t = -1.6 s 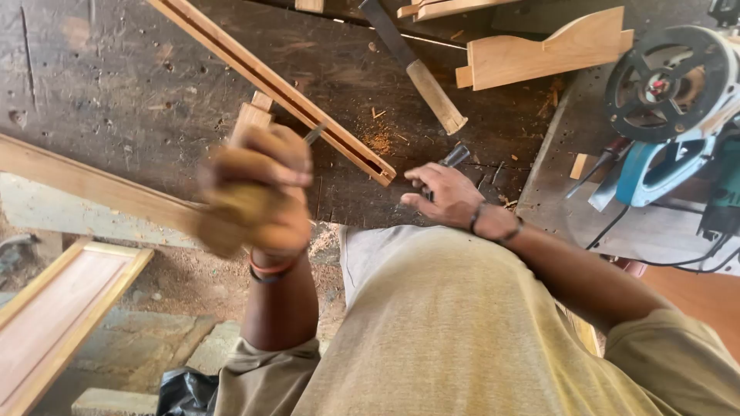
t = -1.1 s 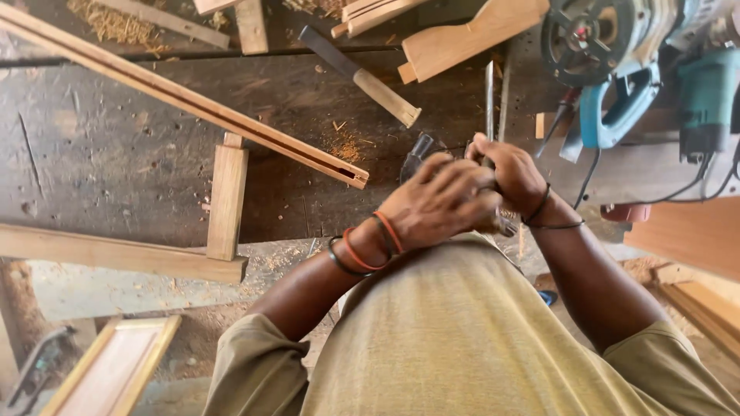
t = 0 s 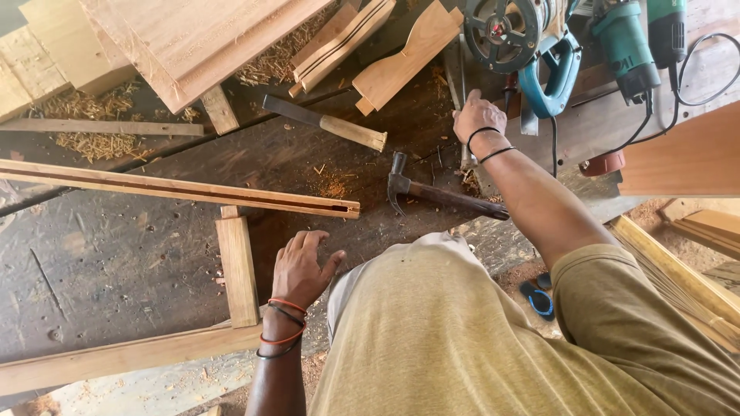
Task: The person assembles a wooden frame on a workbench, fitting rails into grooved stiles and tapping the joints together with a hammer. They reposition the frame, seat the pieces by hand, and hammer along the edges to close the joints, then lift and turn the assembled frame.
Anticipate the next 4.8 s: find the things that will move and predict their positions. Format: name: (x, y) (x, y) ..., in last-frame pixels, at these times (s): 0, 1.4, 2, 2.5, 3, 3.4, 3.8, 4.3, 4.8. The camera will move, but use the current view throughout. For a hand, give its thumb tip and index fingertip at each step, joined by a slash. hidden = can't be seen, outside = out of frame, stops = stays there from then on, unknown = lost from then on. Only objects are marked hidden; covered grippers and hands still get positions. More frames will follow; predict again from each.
long grooved wooden stile: (156, 187) (143, 188) (143, 172) outside (251, 103) (401, 180) (419, 189) (431, 238) (371, 235)
narrow chisel with dark handle: (464, 104) (480, 83) stops
wide chisel with pale wooden handle: (324, 121) (460, 100) (457, 108) stops
left hand: (343, 254)/(325, 238) (292, 216)/(271, 191) (257, 182)/(266, 174) (109, 69)/(77, 61) (259, 68)/(211, 62) (326, 183)/(310, 196) (365, 229)/(352, 222) (264, 247)/(291, 198) (291, 229)/(292, 219)
right hand: (455, 113)/(474, 104) (456, 144)/(479, 137) (447, 156)/(482, 129) (342, 143)/(360, 86) (438, 247)/(423, 185) (502, 250)/(501, 221) (511, 257)/(509, 233) (568, 266)/(533, 264) (491, 266)/(487, 248)

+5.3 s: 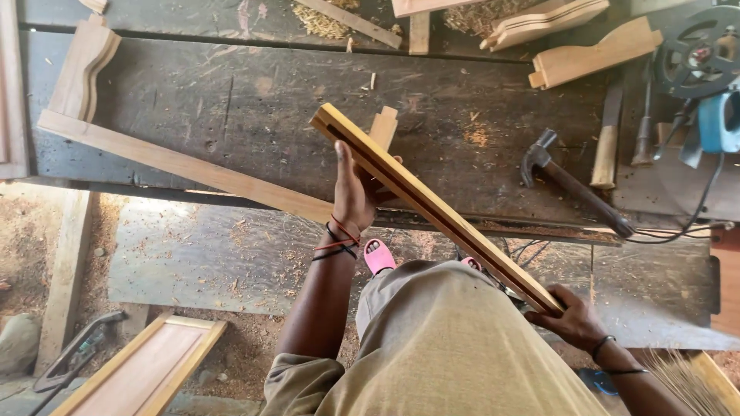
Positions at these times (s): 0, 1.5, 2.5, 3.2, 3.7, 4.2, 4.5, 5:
long grooved wooden stile: (437, 211) (293, 91) (157, 68) (167, 78) (176, 85) (289, 123) (286, 106) (277, 79)
U-shaped wooden frame assembly: (185, 165) (197, 175) (127, 152) (127, 152) (127, 152) (127, 152) (218, 193) (223, 194)
left hand: (340, 147)/(383, 147) (267, 228)/(256, 206) (84, 94)/(104, 84) unknown
right hand: (529, 318)/(543, 298) (324, 115)/(344, 88) (220, 113)/(240, 120) (135, 70)/(138, 54) (262, 159)/(287, 94) (316, 160)/(330, 130) (316, 135)/(326, 102) (312, 99)/(315, 70)

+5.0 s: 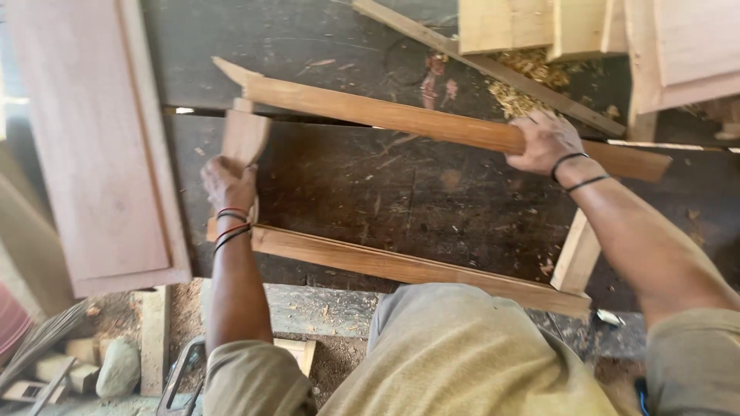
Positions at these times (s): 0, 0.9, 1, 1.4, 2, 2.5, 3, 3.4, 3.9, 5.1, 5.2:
long grooved wooden stile: (457, 128) (425, 81) (425, 81) (425, 81) (425, 81) (425, 81) (425, 81) (425, 81) (425, 81) (492, 39) (510, 28)
U-shaped wooden frame assembly: (399, 267) (417, 245) (410, 245) (415, 247) (448, 218) (436, 242) (460, 202) (469, 198) (482, 207) (459, 215) (458, 218)
left hand: (252, 166)/(222, 157) (211, 205)/(171, 195) (199, 214)/(176, 201) (219, 195)/(197, 196) (251, 187)/(221, 179) (242, 206)/(210, 203) (263, 175)/(218, 170) (288, 205)/(243, 180) (297, 207)/(271, 188) (287, 221)/(230, 189) (259, 226)/(200, 192)
right hand: (509, 162)/(513, 127) outside (704, 312)/(717, 289) (563, 298)/(580, 284) (606, 248)/(621, 234) (594, 270)/(599, 268) (618, 222)/(630, 214) (628, 217)/(640, 202) (610, 266)/(651, 253) (503, 95)/(531, 20) (529, 97)/(567, 4)

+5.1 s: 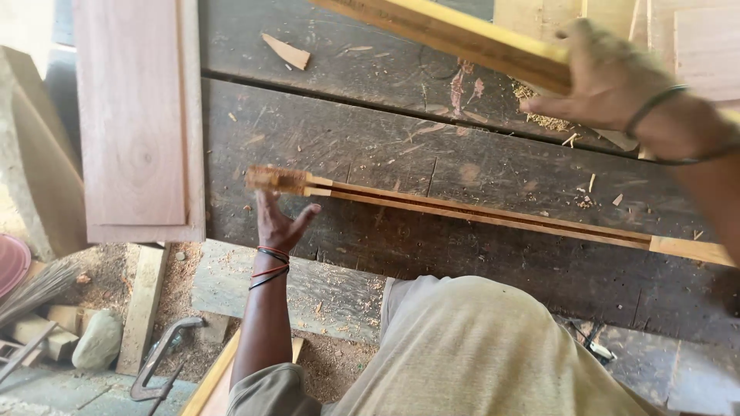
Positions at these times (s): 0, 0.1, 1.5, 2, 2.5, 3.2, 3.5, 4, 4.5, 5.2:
long grooved wooden stile: (532, 60) (553, 52) (513, 156) (517, 176) (514, 176) (592, 194) (626, 202) outside outside outside
U-shaped wooden frame assembly: (486, 215) (485, 217) (473, 249) (483, 241) (506, 231) (526, 224) (533, 222) (678, 280) (717, 311) outside
left hand: (315, 206)/(267, 169) (293, 204)/(242, 166) (278, 137)/(232, 109) (270, 138)/(222, 106) (186, 135)/(159, 113) unknown
right hand: (538, 109)/(570, 46) (566, 109)/(608, 32) (541, 174)/(584, 102) (558, 198)/(551, 136) (538, 213)/(535, 168) outside (718, 232)/outside (684, 236)/outside (685, 244)/(739, 231) (693, 257)/(737, 239)

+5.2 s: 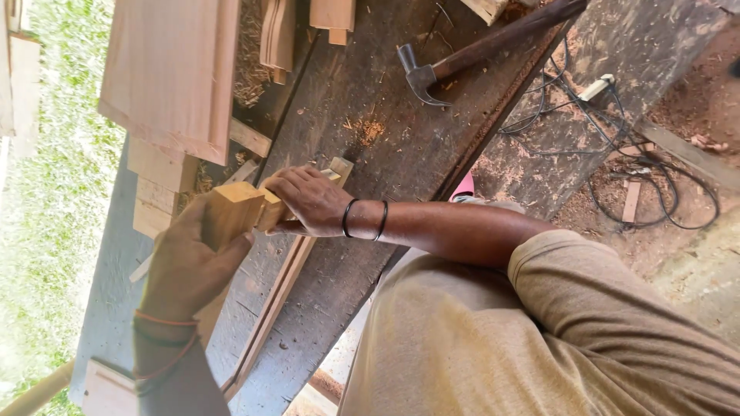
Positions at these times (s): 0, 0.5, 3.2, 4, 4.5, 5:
long grooved wooden stile: (208, 306) (214, 286) (39, 199) (97, 364) (110, 353) (116, 359)
U-shaped wooden frame assembly: (272, 298) (269, 310) (229, 300) stops
claw hammer: (491, 46) (491, 46) (295, 259) (20, 178) (112, 178) (112, 144)
left hand: (251, 232)/(222, 199) (253, 228)/(224, 194) (68, 172)/(45, 146) (162, 262)/(110, 276) (173, 258)/(119, 273) (159, 288)/(102, 309)
right hand: (275, 233)/(268, 185) (278, 236)/(270, 186) (267, 285)/(251, 257) (60, 191)/(71, 153) (115, 188)/(120, 148) (133, 177)/(121, 132)

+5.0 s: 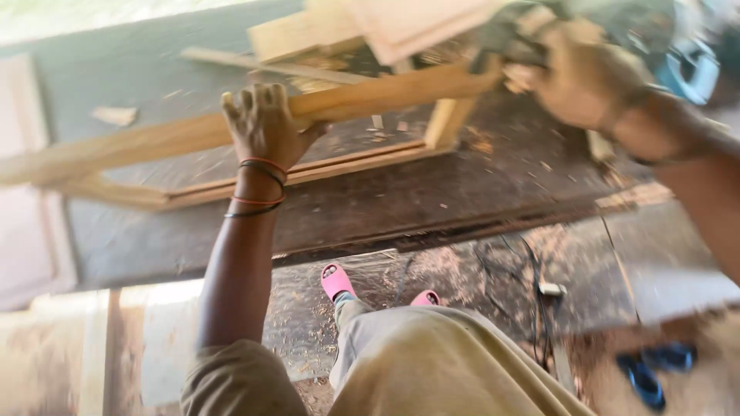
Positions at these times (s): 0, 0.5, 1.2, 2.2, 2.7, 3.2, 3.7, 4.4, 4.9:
long grooved wooden stile: (237, 125) (229, 143) (247, 143) (242, 138) (257, 138) (267, 134) (253, 148) (285, 131) (283, 144)
U-shaped wooden frame assembly: (301, 173) (301, 173) (301, 173) (301, 173) (301, 173) (319, 177) (313, 184) (330, 174) (316, 183)
claw hammer: (543, 52) (105, 122) (44, 160) (28, 175) (55, 154) (308, 223) (224, 241) (300, 217) outside
left hand: (328, 122)/(275, 89) (310, 139)/(270, 110) (287, 127)/(278, 114) (297, 122)/(298, 115) (310, 129)/(300, 107) (128, 180)/(116, 174) (92, 191)/(102, 197) (66, 201)/(102, 189) (58, 226)/(104, 196)
right hand: (512, 70)/(522, 49) (117, 144)/(109, 114) (59, 180)/(42, 159) (38, 184)/(25, 166) (71, 172)/(48, 148) (304, 231)/(309, 223) (212, 229)/(217, 234) (295, 230)/(295, 215) (21, 199)/(5, 172)

